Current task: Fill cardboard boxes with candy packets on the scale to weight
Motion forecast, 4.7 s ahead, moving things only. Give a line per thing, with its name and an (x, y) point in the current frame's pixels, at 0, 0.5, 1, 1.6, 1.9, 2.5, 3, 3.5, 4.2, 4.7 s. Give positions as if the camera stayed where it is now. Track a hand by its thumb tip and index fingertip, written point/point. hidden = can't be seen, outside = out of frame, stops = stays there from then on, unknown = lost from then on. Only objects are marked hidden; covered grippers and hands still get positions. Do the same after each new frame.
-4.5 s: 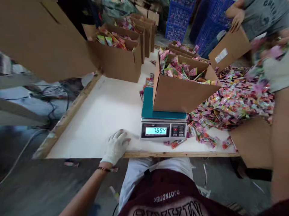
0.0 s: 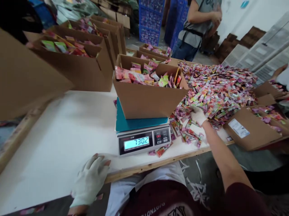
small bunch of candy packets: (189, 112) (150, 70) hidden hidden hidden hidden hidden hidden hidden hidden
small bunch of candy packets: hidden hidden (191, 135) (185, 38) (150, 70) hidden hidden hidden hidden hidden
small bunch of candy packets: hidden hidden hidden hidden hidden (192, 113) (145, 63) stops
right hand: (192, 112)/(188, 109) (162, 75)/(144, 63) (191, 135)/(190, 133) (186, 51)/(183, 49) unknown

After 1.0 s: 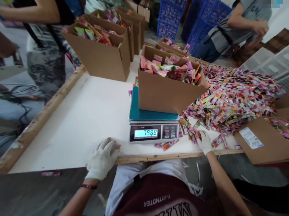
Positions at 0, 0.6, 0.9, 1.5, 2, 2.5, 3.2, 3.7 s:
small bunch of candy packets: (197, 136) (210, 34) (167, 64) hidden hidden hidden hidden hidden
small bunch of candy packets: hidden hidden hidden (203, 113) (169, 55) stops
left hand: (117, 146)/(115, 143) (115, 147)/(114, 144) (115, 147)/(114, 143) (117, 146)/(115, 144) (115, 146)/(115, 144) (109, 114)/(108, 111) (134, 113)/(135, 107) (116, 108)/(117, 100)
right hand: (198, 135)/(197, 133) (215, 45)/(211, 44) unknown

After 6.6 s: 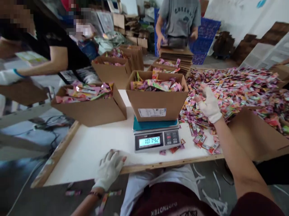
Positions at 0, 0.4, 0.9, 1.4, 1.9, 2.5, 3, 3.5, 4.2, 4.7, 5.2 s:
large handful of candy packets: hidden hidden hidden (163, 77) (180, 61) hidden hidden hidden hidden hidden hidden
left hand: (121, 159)/(119, 153) (122, 160)/(120, 155) (116, 169)/(118, 157) (119, 166)/(119, 158) (120, 164)/(119, 156) (123, 163)/(122, 155) (122, 162)/(121, 154) (123, 159)/(123, 153) (125, 67)/(127, 75) (164, 81)/(164, 84) (167, 79)/(166, 83)
right hand: (193, 102)/(199, 87) (190, 125)/(196, 116) (192, 121)/(194, 118) (164, 84)/(155, 75) (180, 62)/(177, 62) (169, 71)/(166, 67) (162, 71)/(161, 75) (167, 83)/(160, 79) (213, 101)/(209, 96) (217, 121)/(208, 117) (238, 117)/(232, 114)

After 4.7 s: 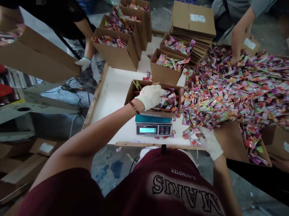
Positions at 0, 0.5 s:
right hand: (199, 135)/(196, 128) (217, 138)/(216, 132)

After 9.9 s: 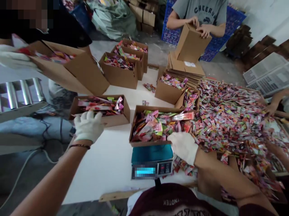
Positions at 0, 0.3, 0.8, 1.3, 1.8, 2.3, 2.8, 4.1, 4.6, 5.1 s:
open cardboard box of candy packets: (162, 126) (157, 148) (155, 154) (155, 154) (157, 145) (125, 141) (91, 136) (108, 147) stops
open cardboard box of candy packets: (252, 197) (252, 197) (252, 197) (252, 197) (252, 197) (229, 180) (188, 149) (177, 152) stops
handful of pink candy packets: hidden hidden (178, 148) (179, 140) (194, 141) hidden hidden hidden hidden hidden
left hand: (106, 121)/(105, 117) (123, 143)/(130, 131) (106, 162)/(122, 142) (123, 167)/(125, 146) (161, 164)/(163, 158) unknown
right hand: (171, 143)/(170, 145) (170, 161)/(167, 162) (173, 154)/(172, 142) (160, 149)/(156, 138) (202, 136)/(197, 134) (215, 176)/(219, 173) (194, 165)/(193, 164) unknown

